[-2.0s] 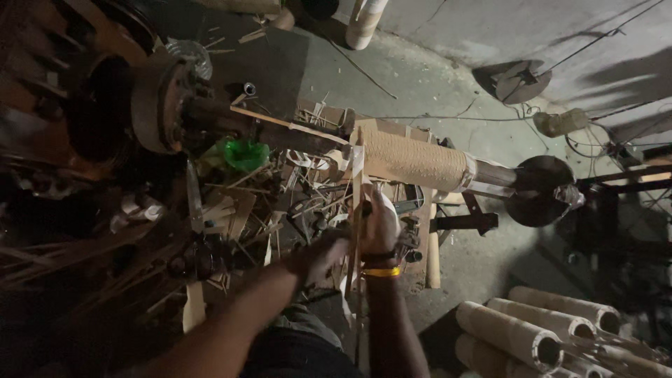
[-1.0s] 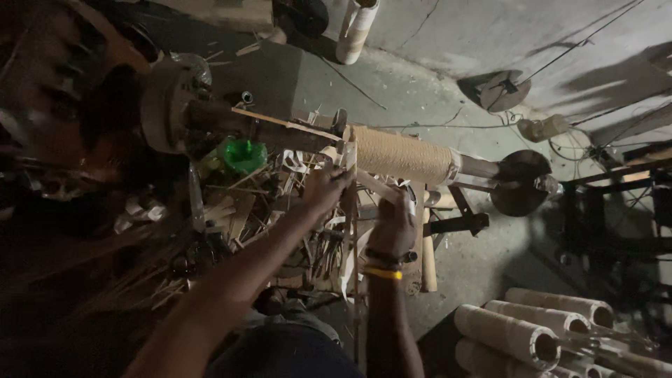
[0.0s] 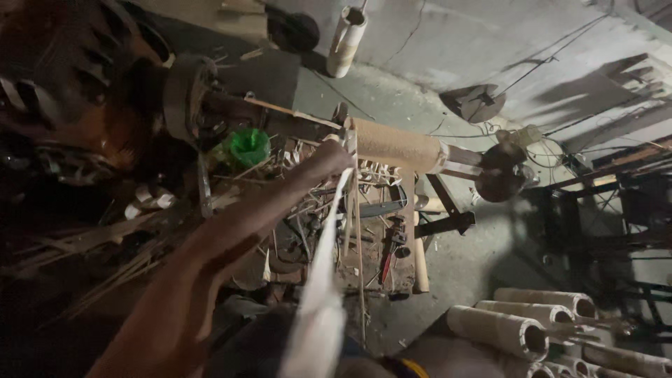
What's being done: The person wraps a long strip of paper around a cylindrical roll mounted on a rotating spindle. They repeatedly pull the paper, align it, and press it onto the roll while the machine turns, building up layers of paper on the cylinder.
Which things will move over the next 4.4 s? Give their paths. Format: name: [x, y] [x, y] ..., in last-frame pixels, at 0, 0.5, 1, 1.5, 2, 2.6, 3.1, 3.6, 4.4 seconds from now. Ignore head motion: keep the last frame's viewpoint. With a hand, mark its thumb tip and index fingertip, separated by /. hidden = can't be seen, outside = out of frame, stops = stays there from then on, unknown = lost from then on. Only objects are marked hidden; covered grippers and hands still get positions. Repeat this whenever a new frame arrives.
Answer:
long white paper strip: [328, 252] [279, 236] [301, 221] [333, 229] [358, 218] [360, 220] [342, 240] [340, 248] [332, 243]
left hand: [359, 157]/[350, 163] [347, 163]/[347, 162] [350, 168]/[348, 164] [349, 209]/[353, 213] [388, 226]/[393, 230] [350, 196]/[348, 199] [345, 196]/[345, 193] [344, 206]/[345, 209] [310, 312]/[314, 303]

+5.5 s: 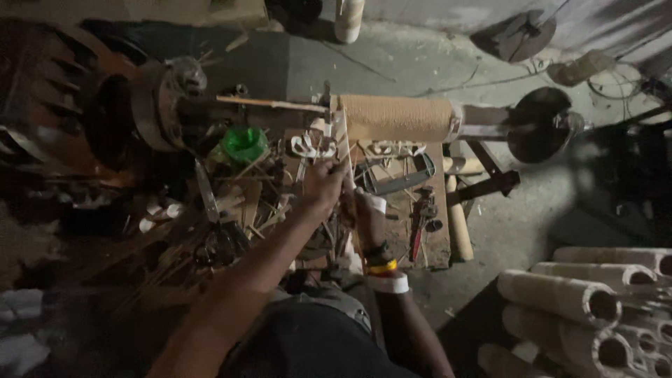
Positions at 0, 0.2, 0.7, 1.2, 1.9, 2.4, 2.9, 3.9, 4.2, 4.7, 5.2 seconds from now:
long white paper strip: [357, 197] [358, 200] [339, 233] [358, 272] [334, 229] [346, 209] [358, 237] [351, 244] [343, 237] [340, 241] [350, 238]
left hand: [346, 161]/[346, 175] [346, 162]/[347, 173] [347, 208]/[348, 209] [347, 206]/[350, 211] [349, 206]/[348, 210] [338, 219]/[335, 226] [370, 275]/[362, 278] [345, 229]/[348, 224] [335, 238]/[334, 240] [334, 254]/[325, 260] [351, 265]/[345, 268]
right hand: [363, 192]/[347, 202] [360, 197]/[344, 199] [325, 262]/[329, 252] [449, 309]/[449, 307] [360, 223]/[354, 223] [358, 225]/[352, 226] [353, 232]/[357, 229] [344, 241]/[335, 249] [374, 275]/[375, 275] [374, 251]/[361, 240] [357, 262]/[359, 251]

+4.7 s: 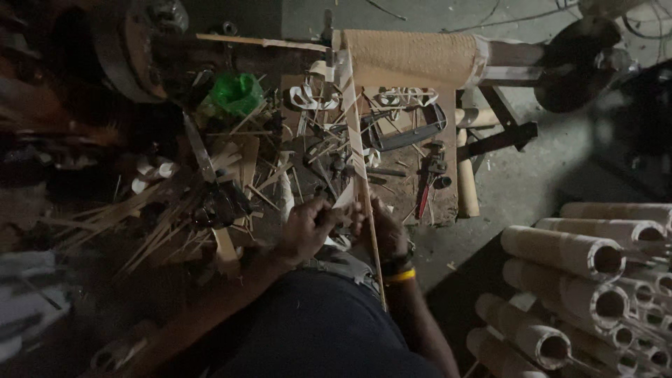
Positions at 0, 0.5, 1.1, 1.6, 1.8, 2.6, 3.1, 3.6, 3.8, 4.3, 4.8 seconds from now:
long white paper strip: [346, 196] [356, 193] [377, 209] [395, 206] [369, 210] [370, 229] [383, 223] [389, 221] [390, 218] [378, 238] [378, 247]
left hand: [340, 210]/[331, 217] [358, 222]/[352, 225] [361, 187]/[357, 185] [368, 187]/[365, 189] [371, 194]/[364, 199] [365, 236]/[388, 225] [373, 209]/[376, 206] [381, 212]/[370, 220] [379, 213]/[374, 220] [379, 225]/[377, 222] [380, 229]/[384, 233]
right hand: [382, 206]/[368, 196] [364, 218]/[366, 207] [380, 209]/[381, 192] [412, 234]/[403, 207] [360, 244]/[364, 226] [386, 194]/[377, 188] [388, 216]/[389, 216] [399, 219]/[400, 217] [400, 225]/[410, 231] [373, 264]/[376, 258] [367, 282]/[372, 286]

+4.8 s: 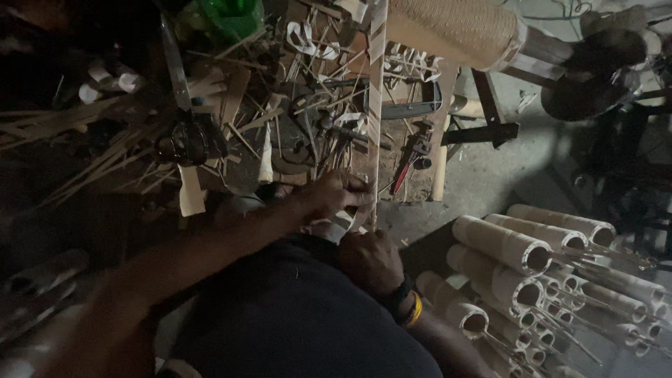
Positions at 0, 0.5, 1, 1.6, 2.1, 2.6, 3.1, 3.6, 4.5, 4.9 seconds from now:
long white paper strip: [362, 215] [361, 223] [359, 222] [372, 192] [386, 197] [415, 236] [388, 191] [396, 196] [396, 214] [396, 214]
left hand: [369, 198]/[371, 203] [367, 205]/[370, 205] [369, 206]/[373, 207] [366, 219]/[362, 215] [399, 258]/[394, 248] [441, 307]/[450, 288] [311, 134]/[312, 107] [243, 34]/outside [339, 202]/[373, 170] [343, 197]/[376, 181]
right hand: [344, 248]/[348, 253] [343, 254]/[347, 258] [346, 259]/[345, 254] [363, 220]/[385, 186] [373, 207]/[381, 183] [373, 201]/[372, 186] [386, 187]/[372, 182] [391, 187]/[374, 185] [392, 198]/[372, 186] [381, 197]/[369, 191]

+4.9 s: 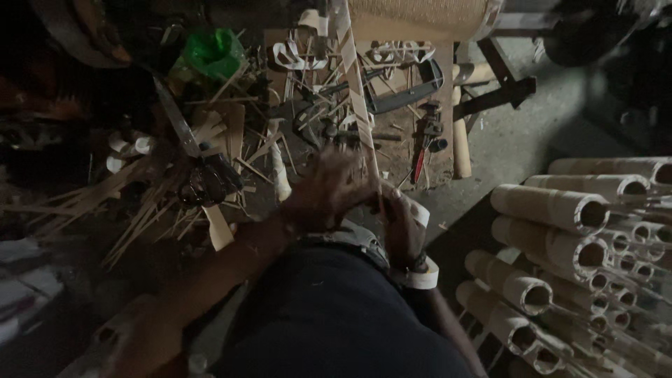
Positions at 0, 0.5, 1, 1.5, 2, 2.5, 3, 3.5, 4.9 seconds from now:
long white paper strip: [410, 207] [413, 213] [390, 266] [427, 215] [392, 221] [355, 203] [356, 245] [350, 219] [320, 208]
left hand: [353, 202]/[379, 181] [357, 218]/[368, 200] [376, 200]/[376, 204] [375, 216]/[384, 212] [364, 231]/[367, 222] [341, 201]/[347, 192] [375, 225]/[372, 227] [338, 236]/[338, 237] [274, 224]/[275, 214]
right hand: [391, 193]/[379, 190] [408, 199]/[397, 187] [364, 240]/[356, 235] [389, 237]/[410, 195] [387, 199]/[380, 193] [389, 216]/[403, 225] [314, 320]/[312, 309] [379, 199]/[382, 197] [382, 194]/[395, 182]

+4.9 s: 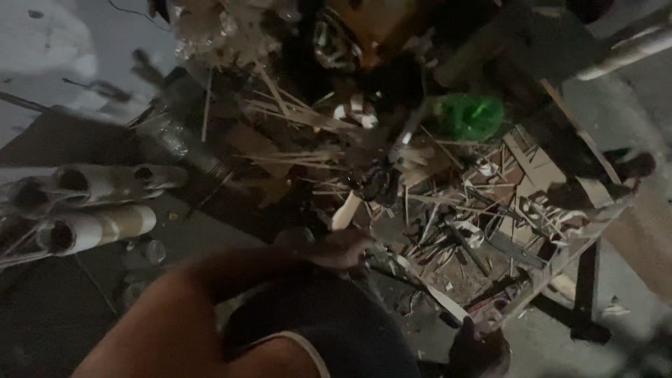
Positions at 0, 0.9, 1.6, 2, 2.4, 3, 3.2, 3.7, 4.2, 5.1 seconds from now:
long white paper strip: [430, 289] [457, 303] stops
large black-handled scissors: [391, 166] [391, 166] [394, 161] [419, 221] [415, 212] [427, 217] [427, 217] [427, 217] [427, 217] hidden
left hand: [371, 253]/[375, 245] [387, 157]/[400, 133] [389, 120]/[383, 91] [389, 147]/[395, 136] [384, 159]/[380, 156] [396, 221]/[409, 218] [397, 236]/[417, 230] [403, 255]/[406, 253] [452, 241]/[468, 253] [488, 253]/[492, 255]
right hand: [466, 318]/[484, 321] [409, 179]/[430, 167] [372, 157]/[405, 159] [395, 216]/[409, 223] [393, 214]/[412, 211] [460, 230]/[505, 225] [459, 241]/[506, 238] [459, 265]/[503, 266] [536, 271]/[581, 270] [596, 278]/[619, 277]

